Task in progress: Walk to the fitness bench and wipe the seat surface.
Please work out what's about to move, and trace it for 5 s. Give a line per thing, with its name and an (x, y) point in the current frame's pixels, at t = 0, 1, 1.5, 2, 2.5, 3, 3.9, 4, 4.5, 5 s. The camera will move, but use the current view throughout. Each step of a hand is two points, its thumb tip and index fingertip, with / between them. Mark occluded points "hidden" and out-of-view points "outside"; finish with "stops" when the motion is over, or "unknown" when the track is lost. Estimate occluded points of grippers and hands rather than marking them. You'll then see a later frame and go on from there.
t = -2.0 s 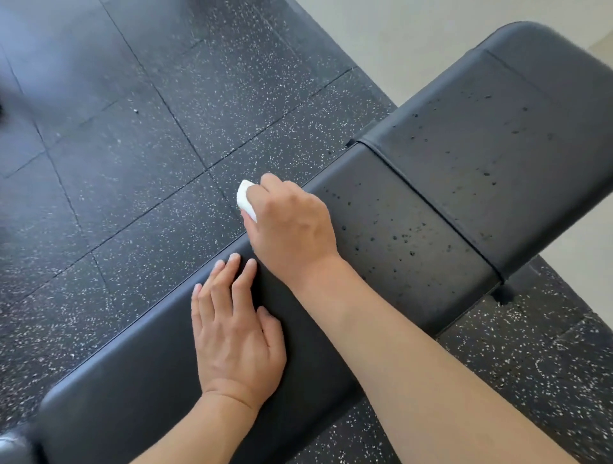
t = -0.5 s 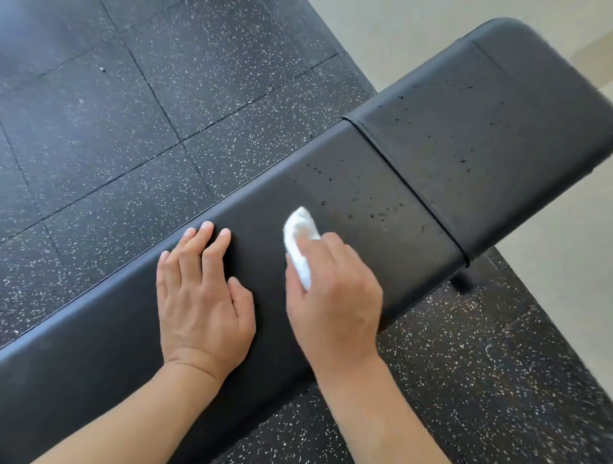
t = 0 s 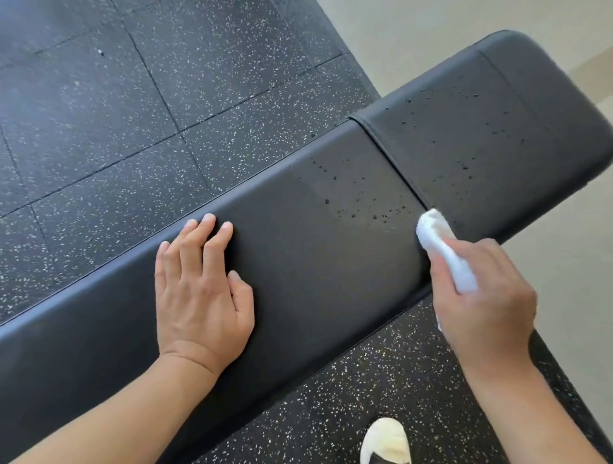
white cleaning cloth: (443, 249) (371, 223) (268, 222) (318, 146) (333, 253) (307, 88) (330, 150) (268, 156) (321, 231) (295, 189)
right hand: (451, 247)/(443, 247) (378, 230)/(374, 231) (279, 234)/(271, 213) (323, 148)/(323, 141) (349, 259)/(340, 254) (310, 92)/(318, 95) (339, 162)/(333, 143) (277, 162)/(264, 144) (345, 242)/(332, 230) (288, 191)/(306, 200)

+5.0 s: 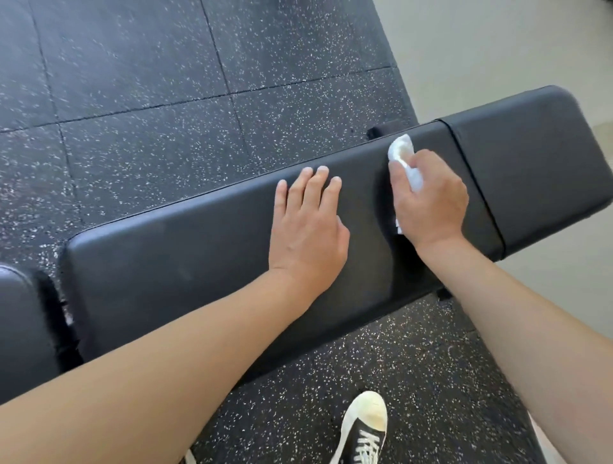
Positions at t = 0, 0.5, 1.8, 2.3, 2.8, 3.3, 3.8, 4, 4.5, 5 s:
white cleaning cloth: (404, 163) (101, 228) (322, 134) (258, 147) (216, 175) (141, 186) (49, 218) (144, 190) (376, 124) (414, 109)
left hand: (334, 219)/(332, 178) (120, 323)/(128, 282) (125, 216)/(140, 217) (122, 216)/(134, 216) (116, 217)/(131, 216) (35, 256)/(55, 274) (38, 252)/(64, 268) (99, 233)/(110, 234) (304, 165)/(287, 184) (390, 141)/(360, 155)
right hand: (401, 163)/(408, 175) (92, 240)/(118, 245) (320, 143)/(328, 147) (263, 149)/(276, 156) (208, 168)/(232, 175) (138, 189)/(153, 192) (45, 216)/(69, 221) (135, 188)/(163, 194) (370, 119)/(387, 127) (413, 105)/(425, 116)

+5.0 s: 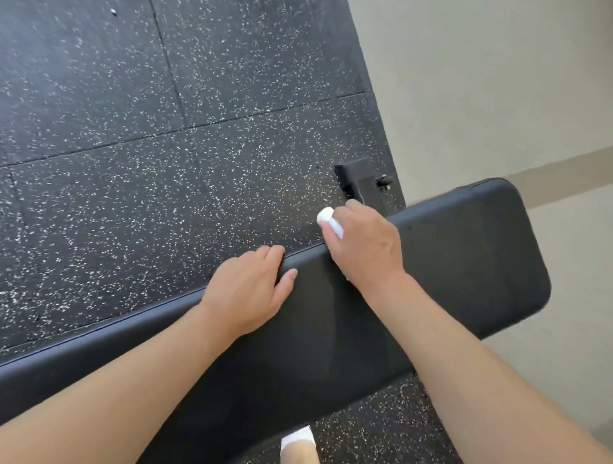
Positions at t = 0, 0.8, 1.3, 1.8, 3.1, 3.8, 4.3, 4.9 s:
white cleaning cloth: (329, 221) (350, 235) (330, 400) (408, 383) (370, 408) (377, 408) (318, 439) (347, 423)
left hand: (294, 267)/(277, 261) (311, 282)/(305, 246) (316, 353)/(351, 315) (316, 348)/(350, 311) (315, 345)/(349, 309) (315, 346)/(350, 311) (318, 349)/(352, 320) (132, 404)/(177, 371)
right hand: (328, 217)/(341, 229) (350, 245)/(356, 240) (322, 407)/(325, 411) (412, 381)/(409, 385) (374, 401)/(364, 409) (380, 402)/(371, 408) (316, 435)/(308, 442) (336, 426)/(338, 424)

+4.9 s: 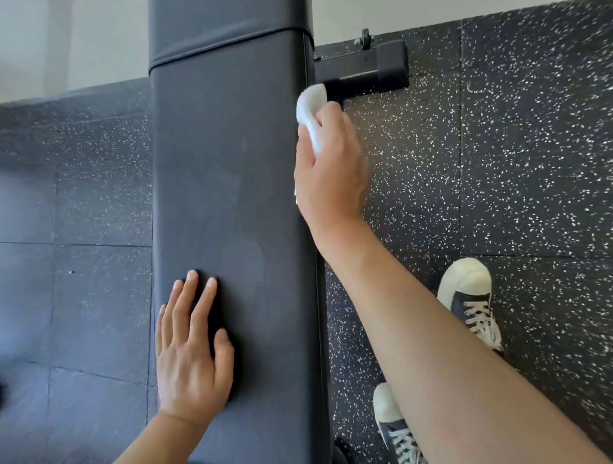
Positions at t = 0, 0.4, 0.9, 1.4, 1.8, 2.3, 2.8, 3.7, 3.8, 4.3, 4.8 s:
white cleaning cloth: (311, 117) (319, 269) (328, 274) (333, 253) (342, 404) (176, 194) (228, 287) (175, 256) (181, 246) (123, 225) (178, 91)
left hand: (218, 330)/(207, 281) (217, 328)/(207, 280) (218, 329)/(207, 280) (217, 329)/(207, 280) (216, 329)/(206, 279) (217, 327)/(207, 279) (221, 327)/(206, 278) (226, 329)/(207, 280) (227, 329)/(208, 280) (231, 331)/(217, 281) (176, 211)/(176, 195)
right hand: (310, 131)/(319, 132) (313, 278)/(317, 286) (322, 272)/(326, 287) (329, 245)/(331, 262) (336, 408)/(334, 411) (191, 202)/(180, 185) (247, 290)/(228, 276) (189, 244)/(181, 247) (195, 224)/(195, 230) (141, 221)/(137, 216) (196, 81)/(175, 77)

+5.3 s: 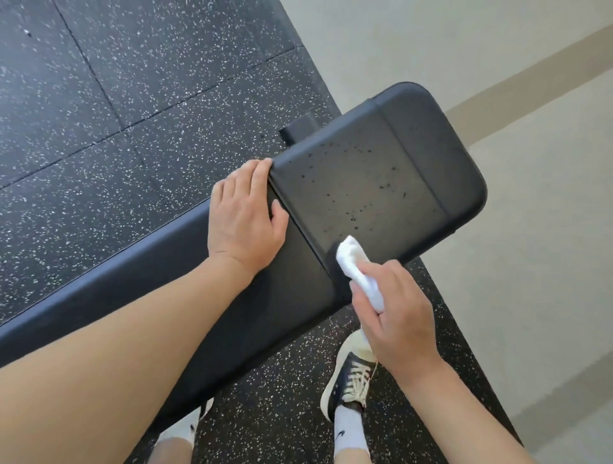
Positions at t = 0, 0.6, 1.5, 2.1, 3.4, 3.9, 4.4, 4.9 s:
white cleaning cloth: (358, 269) (261, 113) (284, 113) (411, 211) (302, 111) (402, 191) (283, 136) (330, 120)
right hand: (357, 277)/(360, 265) (260, 114)/(268, 119) (288, 120)/(285, 115) (413, 211)/(416, 211) (307, 123)/(310, 120) (410, 189)/(409, 195) (292, 145)/(291, 139) (326, 126)/(335, 131)

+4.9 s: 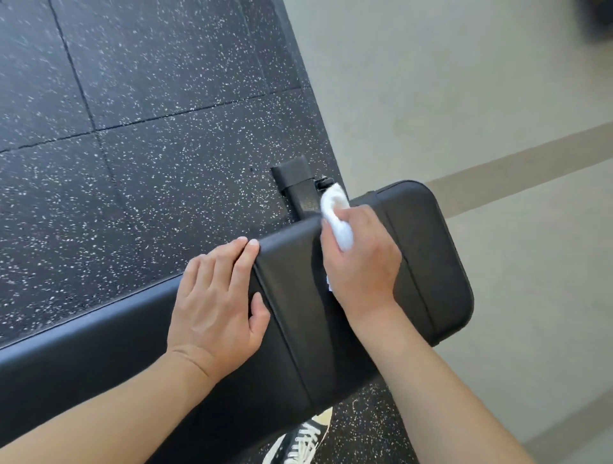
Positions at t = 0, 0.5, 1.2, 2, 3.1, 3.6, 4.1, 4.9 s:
white cleaning cloth: (336, 215) (329, 195) (295, 205) (279, 304) (377, 337) (381, 391) (380, 396) (398, 384)
left hand: (253, 291)/(245, 243) (253, 294)/(248, 244) (254, 293)/(247, 243) (253, 292)/(245, 242) (336, 315)/(368, 294) (359, 322)/(388, 295) (358, 320)/(387, 294) (354, 319)/(385, 292)
right hand: (330, 221)/(339, 227) (321, 182)/(338, 196) (290, 193)/(303, 214) (288, 314)/(288, 309) (375, 355)/(379, 348) (375, 390)/(382, 389) (372, 390)/(372, 397) (393, 380)/(393, 386)

